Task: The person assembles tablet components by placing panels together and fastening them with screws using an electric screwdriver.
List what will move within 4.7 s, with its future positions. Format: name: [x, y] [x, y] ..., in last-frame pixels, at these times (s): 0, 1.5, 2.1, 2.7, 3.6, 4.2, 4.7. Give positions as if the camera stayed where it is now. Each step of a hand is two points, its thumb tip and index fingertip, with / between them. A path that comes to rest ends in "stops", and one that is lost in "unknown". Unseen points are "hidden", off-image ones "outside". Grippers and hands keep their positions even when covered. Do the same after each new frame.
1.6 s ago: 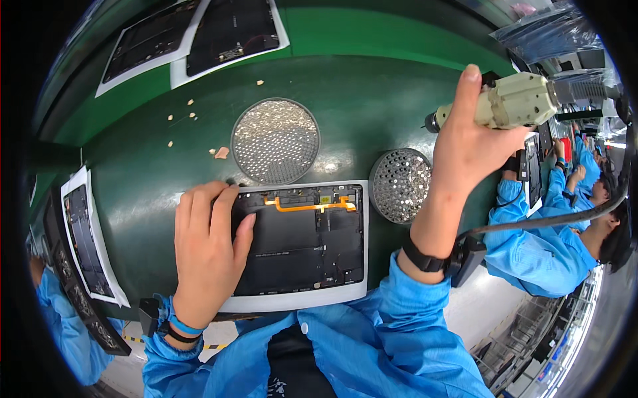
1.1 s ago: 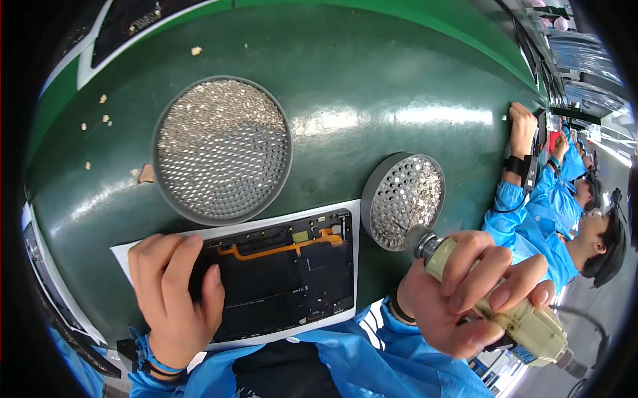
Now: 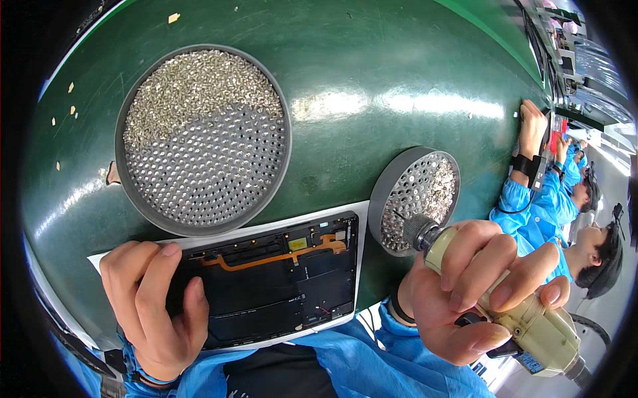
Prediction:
pale green electric screwdriver: [503, 301] [472, 394] [392, 397] [293, 316] [251, 385] [260, 382] [204, 387]
left hand: [191, 277]/[169, 243] [217, 292]/[191, 261] [207, 298]/[202, 261] [200, 292]/[197, 260] [211, 296]/[206, 260] [218, 286]/[202, 262] [213, 288]/[199, 262]

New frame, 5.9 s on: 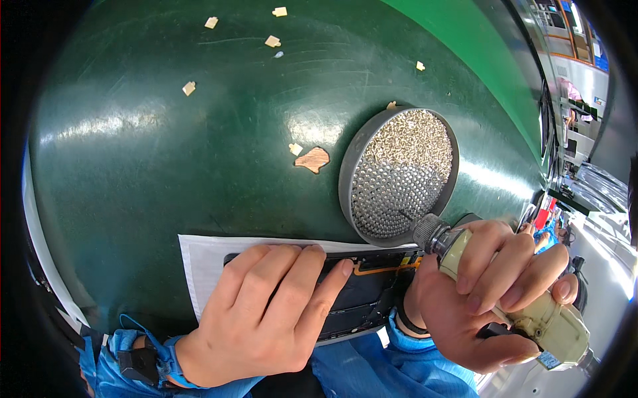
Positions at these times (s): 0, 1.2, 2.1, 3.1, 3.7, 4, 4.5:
pale green electric screwdriver: [503, 294] [466, 336] [500, 326] [585, 323] stops
left hand: [311, 295]/[339, 264] [344, 288]/[345, 263] [240, 317]/[232, 282] unknown
right hand: [513, 390]/[567, 286] outside/[540, 355] [444, 394]/[529, 315] outside unknown

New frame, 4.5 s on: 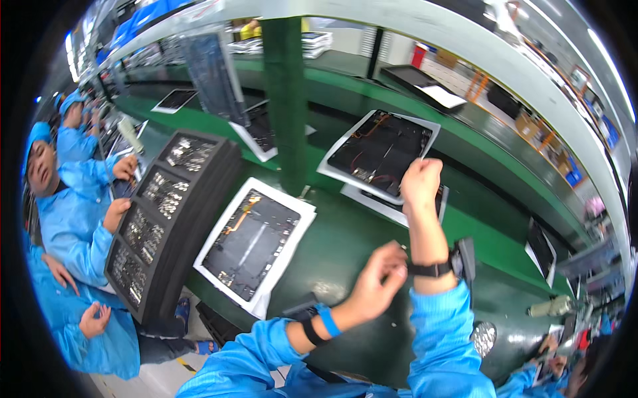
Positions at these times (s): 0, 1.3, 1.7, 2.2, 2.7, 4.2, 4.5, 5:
pale green electric screwdriver: [550, 306] [550, 306] [550, 306] [519, 329] [507, 327] [492, 326] [490, 321] [498, 331]
black tablet panel on white sheet: [381, 152] [411, 351] [418, 350] stops
left hand: [402, 275]/[398, 249] [366, 334]/[371, 311] [400, 331]/[412, 314] [409, 334]/[427, 319] [406, 335]/[424, 322] [407, 334]/[427, 319] [408, 333]/[428, 318] [401, 337]/[421, 322]
right hand: [418, 161]/[425, 165] [443, 365]/[447, 370] [516, 329]/[537, 337] [519, 331]/[540, 331] [516, 335]/[524, 325] [493, 337]/[508, 320] [491, 331]/[507, 315] [512, 343]/[524, 317]

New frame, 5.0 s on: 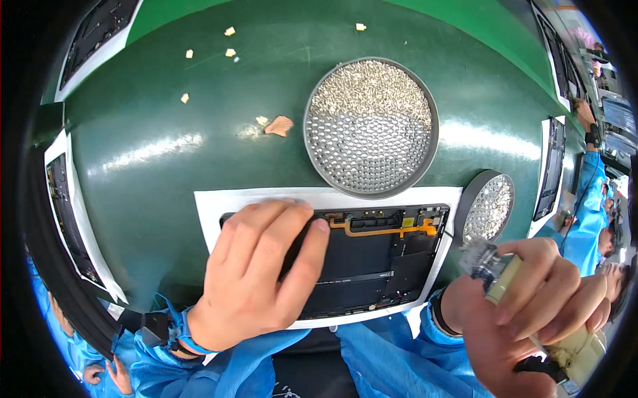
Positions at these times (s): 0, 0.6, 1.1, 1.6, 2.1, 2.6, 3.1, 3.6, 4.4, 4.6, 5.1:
pale green electric screwdriver: [538, 318] [505, 282] [538, 285] [495, 230] [473, 226] [441, 322] [417, 298] [433, 309] [512, 279] [494, 242] [488, 243]
left hand: [298, 251]/[319, 224] [307, 256]/[320, 219] [308, 261]/[320, 224] [318, 252]/[309, 229] [316, 262]/[323, 228] [312, 266]/[325, 227] [313, 264]/[327, 227] [318, 256]/[324, 230] [312, 267]/[316, 231] [309, 265]/[319, 230] [315, 264]/[319, 234]
right hand: [547, 391]/[609, 309] outside/[572, 268] unknown

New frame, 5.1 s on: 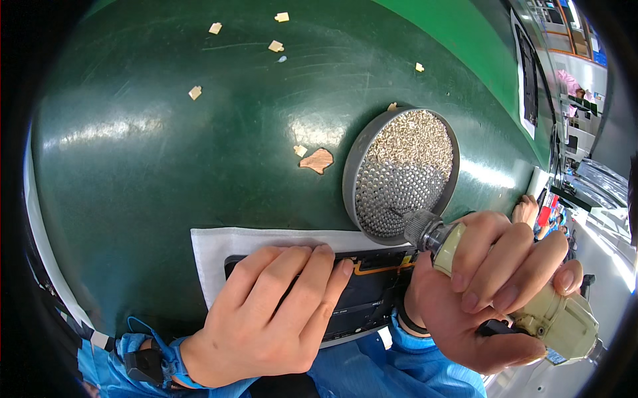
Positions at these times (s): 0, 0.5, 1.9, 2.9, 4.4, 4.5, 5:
pale green electric screwdriver: [508, 289] [506, 303] [474, 329] [467, 323] [590, 288] stops
black tablet panel on white sheet: [344, 297] [344, 297] [344, 297] [344, 297] [340, 301] outside hidden
left hand: [322, 296]/[329, 266] [317, 293]/[336, 265] [330, 287]/[328, 263] [325, 286]/[322, 264] [74, 229]/[39, 177] unknown
right hand: [522, 391]/[571, 277] outside/[580, 298] outside/[526, 358] outside/[516, 384] [513, 214]/[509, 210] [512, 26]/[510, 37] outside

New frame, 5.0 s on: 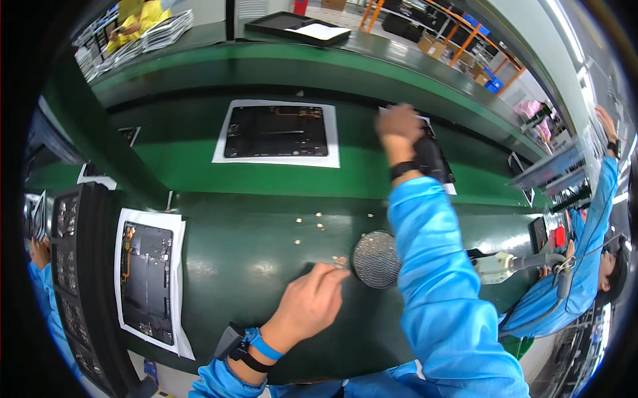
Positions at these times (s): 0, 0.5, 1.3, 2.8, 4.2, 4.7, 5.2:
pale green electric screwdriver: [495, 267] [495, 267] [495, 267] [495, 267] [504, 273] [472, 269] [471, 269]
black tablet panel on white sheet: [429, 154] [418, 153] [348, 256] [300, 352] [373, 332] stops
left hand: [338, 287]/[345, 272] [349, 296]/[361, 285] [310, 298]/[297, 260] [246, 372]/[231, 336] [361, 313]/[376, 301] [352, 317]/[370, 302] [352, 314]/[366, 302]
right hand: [393, 110]/[404, 113] [440, 156]/[450, 161] [397, 250]/[393, 251] [370, 330]/[384, 329] [506, 261]/[519, 262] [502, 294]/[499, 265] [501, 290]/[496, 264]

